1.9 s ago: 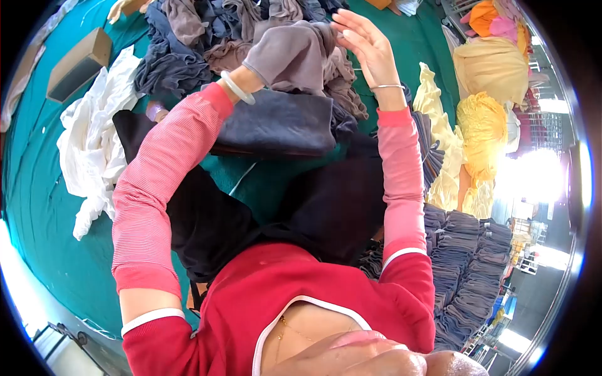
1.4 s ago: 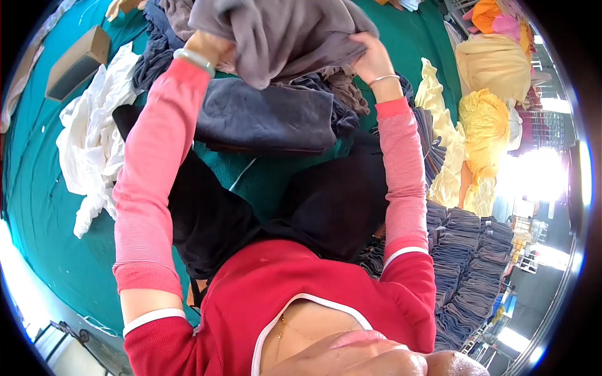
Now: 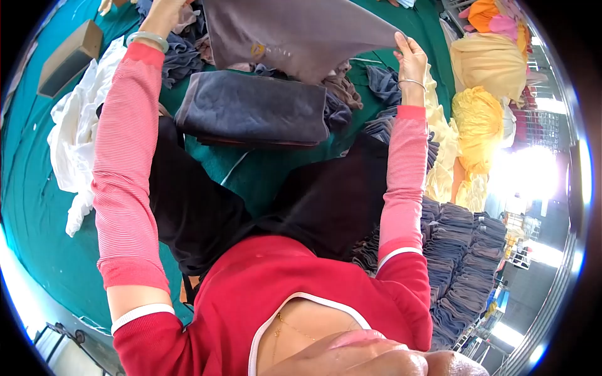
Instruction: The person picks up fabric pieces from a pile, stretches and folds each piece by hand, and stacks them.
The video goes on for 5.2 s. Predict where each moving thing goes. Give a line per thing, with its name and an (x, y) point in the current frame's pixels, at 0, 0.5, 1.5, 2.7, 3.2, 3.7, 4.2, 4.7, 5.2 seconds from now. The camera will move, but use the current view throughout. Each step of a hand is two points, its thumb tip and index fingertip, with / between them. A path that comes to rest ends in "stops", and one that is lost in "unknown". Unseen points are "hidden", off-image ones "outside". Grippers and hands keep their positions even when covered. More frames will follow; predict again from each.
mauve-gray fabric piece with yellow logo: (292, 36) (260, 98) (263, 103) (263, 103) (263, 103) (263, 103) (263, 103) (263, 103) hidden
blue-gray fabric piece with dark lettering: (337, 111) (337, 111) (337, 111) (250, 25) (262, 61) (298, 29) (301, 35) (266, 132) (264, 105)
left hand: outside (132, 118)/(130, 117) (213, 109)/(216, 97) (273, 18)/(278, 17) outside outside outside (162, 139)/(173, 133) (210, 99)/(207, 71)
right hand: (396, 36)/(396, 36) (391, 140)/(393, 136) (341, 91)/(342, 94) (351, 22)/(330, 33) (390, 27)/(369, 19) (434, 33)/(433, 30) (437, 38)/(440, 42) (382, 141)/(383, 136) (334, 116)/(334, 103)

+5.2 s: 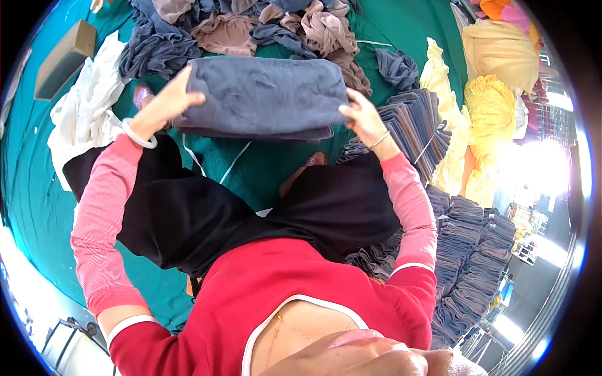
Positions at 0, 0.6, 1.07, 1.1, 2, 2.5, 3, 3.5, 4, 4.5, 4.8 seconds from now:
blue-gray fabric piece: (284, 39) (284, 39) (284, 39) (284, 39) (305, 28) (250, 10) (261, 18) (313, 35) (305, 26) (268, 79) (255, 123)
left hand: (203, 94)/(199, 63) (186, 96)/(188, 74) (214, 103)/(216, 79) (215, 101)/(217, 78) (251, 11)/(272, 23) (205, 9)/(240, 0) outside outside unknown
right hand: (341, 107)/(341, 91) (347, 97)/(346, 95) (333, 100)/(334, 91) (333, 102)/(333, 91) outside (301, 34)/(283, 30) (372, 12)/outside (467, 58)/(459, 17) (476, 57)/(486, 44) (437, 159)/(444, 130) (382, 125)/(381, 103)

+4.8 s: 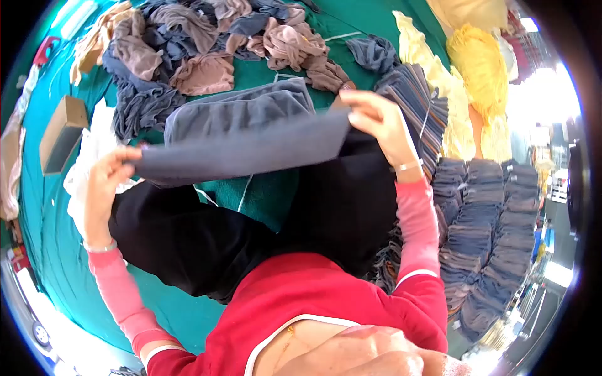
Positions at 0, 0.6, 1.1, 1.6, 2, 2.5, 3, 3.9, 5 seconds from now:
blue-gray fabric piece: (245, 152) (245, 119) stops
black scissors: hidden (358, 227) (358, 227) (357, 221) (376, 194) (407, 142) (407, 80) (394, 5) hidden
dusty pink fabric piece: (290, 42) (290, 42) (290, 42) (290, 42) (290, 42) (290, 42) (290, 42) (289, 43) (221, 17)
left hand: (131, 171)/(136, 154) (224, 89)/(229, 78) (248, 107)/(255, 93) (251, 142)/(258, 122) (235, 141)/(242, 120) (237, 148)/(243, 124) (222, 152)/(228, 127) (215, 158)/(222, 129) (230, 38)/(232, 27)
right hand: (352, 119)/(345, 97) (416, 228)/(412, 223) (356, 249)/(355, 249) (352, 232)/(359, 231) (354, 238)/(356, 243) (413, 147)/(409, 153) (339, 22)/(338, 24) (306, 56)/(304, 54) outside

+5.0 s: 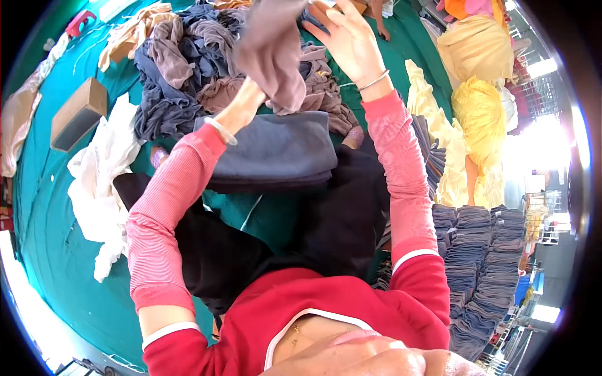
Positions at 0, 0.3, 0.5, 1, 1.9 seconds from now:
dusty pink fabric piece: (273, 52) (258, 59) (260, 65) (281, 77) (262, 68)
left hand: (277, 74)/(279, 64) (250, 68)/(250, 52) (277, 72)/(276, 65) (203, 61)/(206, 58) (172, 47)/(172, 29)
right hand: (332, 16)/outside (290, 84)/(298, 59) (310, 66)/(307, 62) (378, 47)/(367, 47) (385, 44)/(372, 47)

